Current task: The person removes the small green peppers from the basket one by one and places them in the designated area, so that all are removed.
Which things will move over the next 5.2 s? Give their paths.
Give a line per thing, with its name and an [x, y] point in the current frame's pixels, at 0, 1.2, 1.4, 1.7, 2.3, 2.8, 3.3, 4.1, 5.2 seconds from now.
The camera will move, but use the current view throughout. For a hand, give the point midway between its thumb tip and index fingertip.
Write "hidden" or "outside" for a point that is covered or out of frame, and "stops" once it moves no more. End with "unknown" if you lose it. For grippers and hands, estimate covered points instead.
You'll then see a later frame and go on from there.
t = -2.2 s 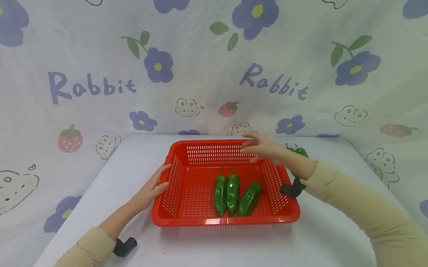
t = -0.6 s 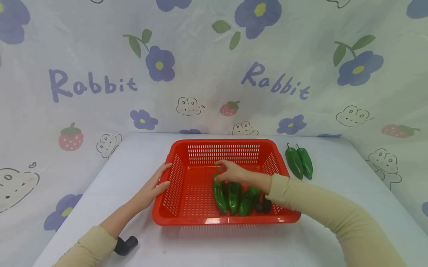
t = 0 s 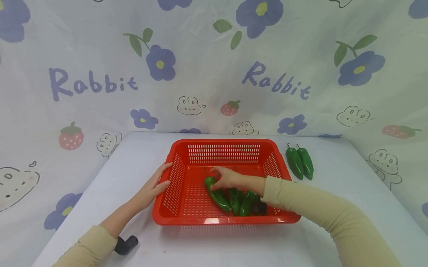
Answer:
green pepper: [217, 196] [212, 197] [212, 197] [212, 197] [213, 183] [218, 173] [229, 162] [258, 152] [302, 147]
right hand: [202, 183] [196, 192] [196, 192] [196, 191] [197, 175] [203, 164] [217, 152] [247, 140] [294, 133]

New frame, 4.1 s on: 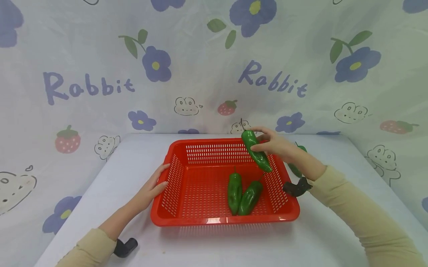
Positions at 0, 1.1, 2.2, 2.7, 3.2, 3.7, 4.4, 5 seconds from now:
green pepper: [255, 151] [300, 145] [319, 152] [319, 156] [319, 158] [318, 162] stops
right hand: [244, 139] [291, 131] [313, 140] [315, 145] [315, 147] [314, 153] [317, 153] [312, 137]

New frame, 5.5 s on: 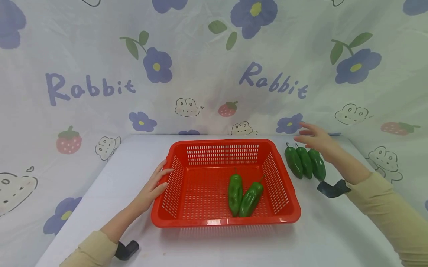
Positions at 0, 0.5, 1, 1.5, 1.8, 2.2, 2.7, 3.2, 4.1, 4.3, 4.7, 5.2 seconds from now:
green pepper: [235, 194] [235, 194] [235, 194] [235, 194] [235, 194] [234, 195] [232, 196] [232, 196] [229, 185] [229, 184] [229, 178] [233, 168]
right hand: [291, 130] [263, 136] [241, 152] [228, 163] [226, 171] [224, 178] [220, 185] [219, 185] [217, 173] [217, 171] [219, 164] [225, 154]

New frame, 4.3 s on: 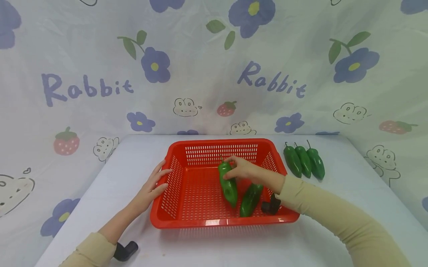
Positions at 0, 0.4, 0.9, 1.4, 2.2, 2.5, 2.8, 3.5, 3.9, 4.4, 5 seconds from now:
green pepper: [228, 184] [228, 178] [232, 168] [248, 156] [282, 149] [294, 148] [302, 147] [321, 144] [329, 147] [330, 152] [331, 158]
right hand: [216, 171] [218, 164] [224, 154] [241, 141] [278, 133] [289, 131] [297, 131] [317, 130] [325, 133] unknown

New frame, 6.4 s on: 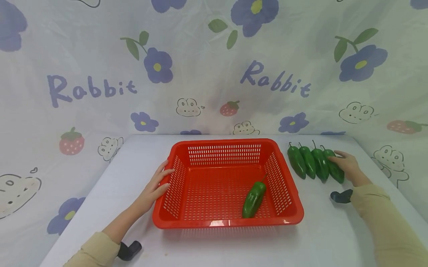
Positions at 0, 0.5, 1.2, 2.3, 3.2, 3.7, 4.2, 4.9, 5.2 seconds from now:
right hand: [329, 154] [336, 146] [322, 128] [268, 136] [232, 170] [229, 176] [227, 177] [227, 192] [227, 195]

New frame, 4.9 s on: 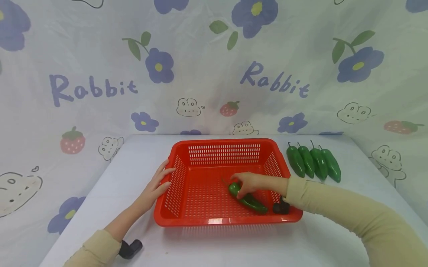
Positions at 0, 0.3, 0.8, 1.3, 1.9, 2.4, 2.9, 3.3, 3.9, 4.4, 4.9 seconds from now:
green pepper: [246, 200] [246, 200] [246, 196] [243, 188] [248, 174] [266, 160] [289, 152] [308, 147] [332, 145] [340, 146] [344, 148]
right hand: [227, 191] [227, 194] [226, 190] [226, 180] [233, 161] [255, 145] [281, 135] [302, 129] [327, 128] [336, 129] [340, 132]

